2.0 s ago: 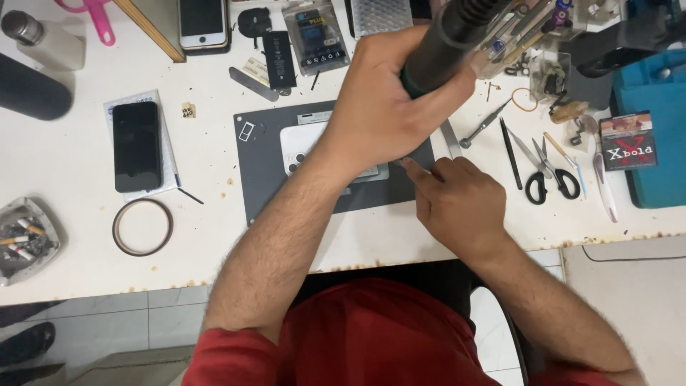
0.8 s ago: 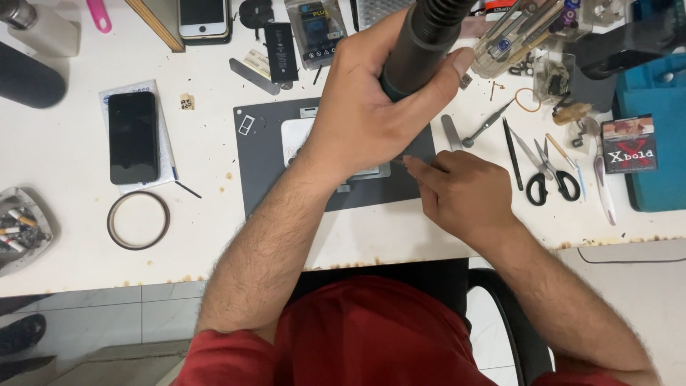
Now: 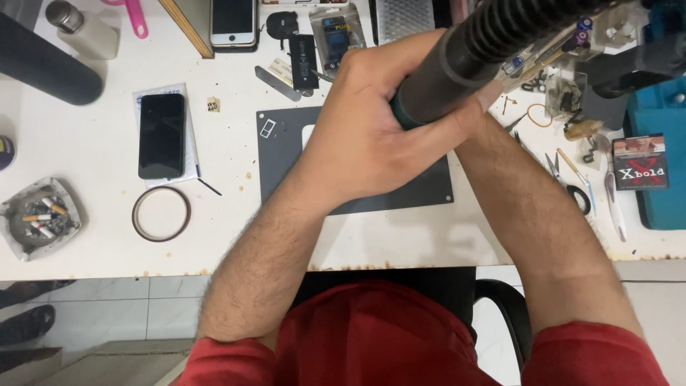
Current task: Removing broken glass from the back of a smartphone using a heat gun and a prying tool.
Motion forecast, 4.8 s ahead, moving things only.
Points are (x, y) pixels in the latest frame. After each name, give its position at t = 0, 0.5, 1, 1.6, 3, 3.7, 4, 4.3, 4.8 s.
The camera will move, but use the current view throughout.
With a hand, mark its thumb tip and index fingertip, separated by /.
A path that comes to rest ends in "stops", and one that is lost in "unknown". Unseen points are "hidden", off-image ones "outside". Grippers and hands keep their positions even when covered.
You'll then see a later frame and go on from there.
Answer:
black heat gun with ribbed hose: (442, 80) (437, 74) (425, 74) (411, 71) (406, 89) (404, 86) (417, 83) (398, 89) (403, 85)
thin metal prying blade: hidden hidden (426, 168) (415, 192) (387, 202) (387, 196) stops
white smartphone with cracked back: (348, 148) (370, 149) (388, 151) (374, 155) stops
left hand: (494, 90)/(466, 96) (486, 84)/(462, 90) (471, 84)/(477, 58) (455, 79)/(464, 71) (447, 100)/(449, 91) (446, 95)/(432, 104) (456, 101)/(464, 71) (441, 99)/(431, 106) (446, 93)/(432, 105)
right hand: (421, 123)/(432, 125) (410, 134)/(419, 135) (415, 137)/(431, 141) (430, 216)/(425, 186) (407, 233)/(388, 198) (407, 218)/(389, 194) (407, 220)/(389, 196) (411, 223)/(390, 194) (421, 218)/(389, 193)

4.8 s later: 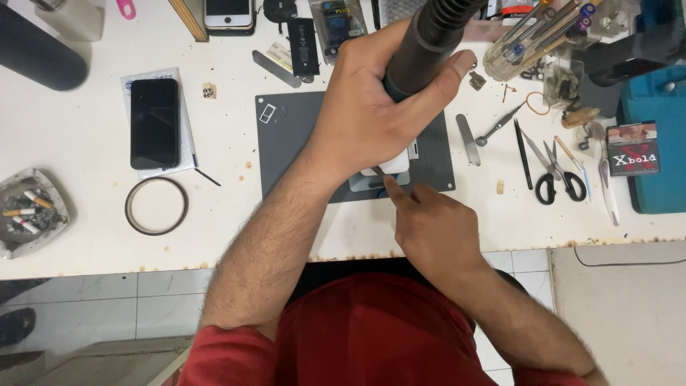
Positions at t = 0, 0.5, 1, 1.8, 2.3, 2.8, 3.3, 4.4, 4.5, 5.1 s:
black heat gun with ribbed hose: (419, 57) (425, 53) (416, 45) (403, 53) (412, 48) (408, 50) (417, 46) (419, 48) (421, 47) (443, 62)
thin metal prying blade: (387, 180) (388, 177) (387, 178) (386, 175) (385, 176) (383, 178) (388, 170) (462, 151) (465, 155) (473, 158)
left hand: (466, 64)/(449, 78) (473, 63)/(470, 63) (463, 50)/(418, 78) (448, 49)/(406, 78) (460, 52)/(428, 74) (453, 55)/(410, 80) (467, 47)/(448, 64) (468, 50)/(431, 78) (468, 51)/(430, 82) (493, 68)/(446, 97)
right hand: (422, 203)/(389, 178) (422, 200)/(391, 176) (416, 196)/(390, 174) (411, 199)/(389, 174) (415, 196)/(389, 175) (411, 216)/(388, 176) (409, 193)/(390, 168) (469, 170)/(459, 171) (467, 174)/(458, 172) (442, 168)/(464, 188)

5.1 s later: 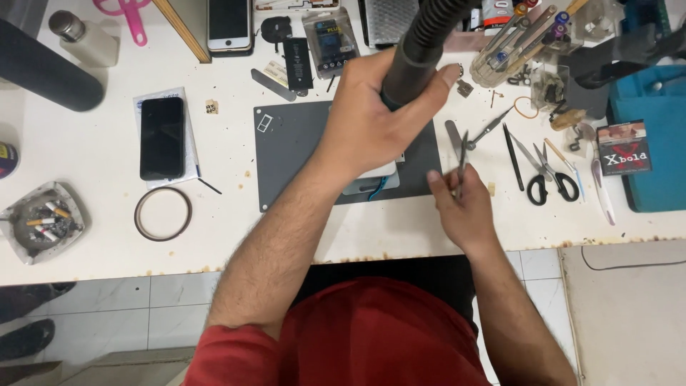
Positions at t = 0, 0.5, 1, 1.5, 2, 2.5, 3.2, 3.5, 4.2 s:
black heat gun with ribbed hose: (408, 73) (381, 66) (364, 51) (367, 51) (406, 48) (405, 56) (422, 60) (423, 63) (439, 66)
thin metal prying blade: (462, 163) hidden hidden hidden (456, 161) (459, 163) (455, 173) (465, 170) (423, 178)
white smartphone with cracked back: (371, 138) (372, 134) (373, 141) (355, 143) (363, 146) (362, 148) (356, 149) stops
metal phone clamp fixture: (370, 148) (371, 145) (370, 149) (355, 148) (365, 152) (365, 153) (357, 153) stops
left hand: (453, 77)/(414, 104) (427, 63)/(399, 92) (413, 53)/(367, 87) (415, 52)/(384, 73) (451, 48)/(412, 79) (451, 55)/(414, 84) (467, 65)/(422, 92) (467, 66)/(425, 90) (482, 66)/(430, 96)
right hand: (433, 173)/(455, 191) (384, 123)/(391, 108) (382, 102)/(394, 100) (396, 84)/(406, 86) (440, 174)/(457, 166) (438, 181)/(456, 170) (425, 208)/(453, 196) (442, 186)/(467, 198) (441, 195)/(427, 177)

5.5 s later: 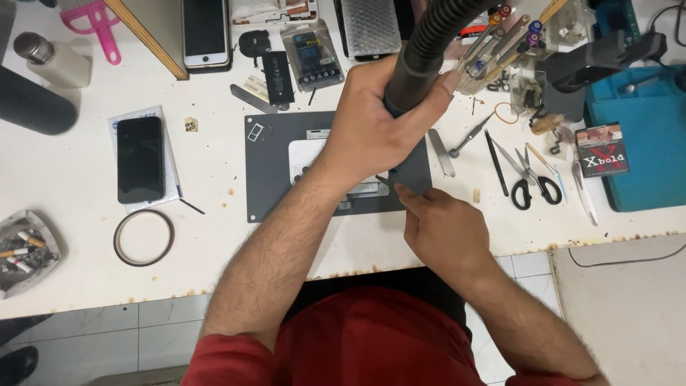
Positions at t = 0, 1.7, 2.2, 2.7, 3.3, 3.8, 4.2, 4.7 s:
black heat gun with ribbed hose: (411, 81) hidden hidden (605, 62) stops
thin metal prying blade: (393, 186) (497, 227) (498, 228) (482, 212) (409, 189) (395, 190) stops
right hand: (419, 211)/(397, 184) (505, 244)/(500, 230) (507, 243)/(502, 229) (491, 230)/(485, 212) (426, 205)/(418, 196) (414, 206)/(404, 197) (416, 202)/(403, 190) (415, 202)/(402, 191)

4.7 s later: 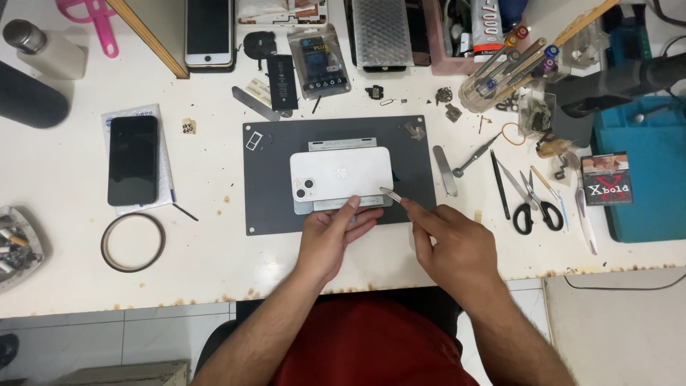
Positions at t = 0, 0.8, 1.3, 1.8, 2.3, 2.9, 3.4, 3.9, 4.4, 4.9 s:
right hand: (419, 218)/(406, 206) (420, 225)/(406, 209) (420, 225)/(406, 206) (424, 219)/(411, 201) (423, 224)/(407, 204) (420, 226)/(408, 203) (422, 217)/(406, 200) (428, 227)/(412, 201) (434, 231)/(417, 203) (428, 228)/(412, 202)

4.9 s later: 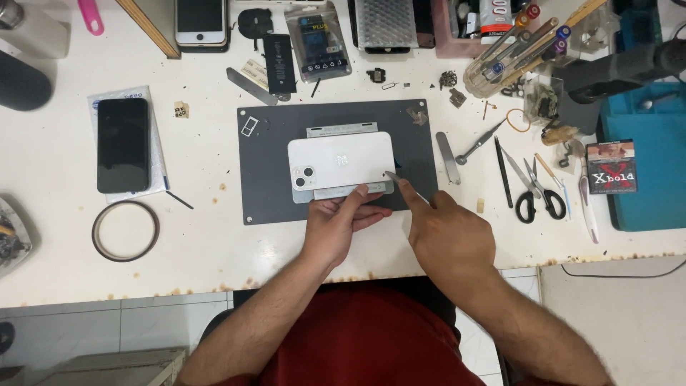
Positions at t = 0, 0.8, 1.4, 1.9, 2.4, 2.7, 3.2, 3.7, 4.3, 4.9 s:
right hand: (431, 216)/(415, 189) (425, 213)/(415, 187) (427, 212)/(413, 188) (415, 205)/(402, 184) (422, 200)/(408, 186) (433, 188)/(415, 181) (429, 190)/(411, 180) (422, 194)/(401, 180) (430, 202)/(411, 182) (422, 201)/(407, 183)

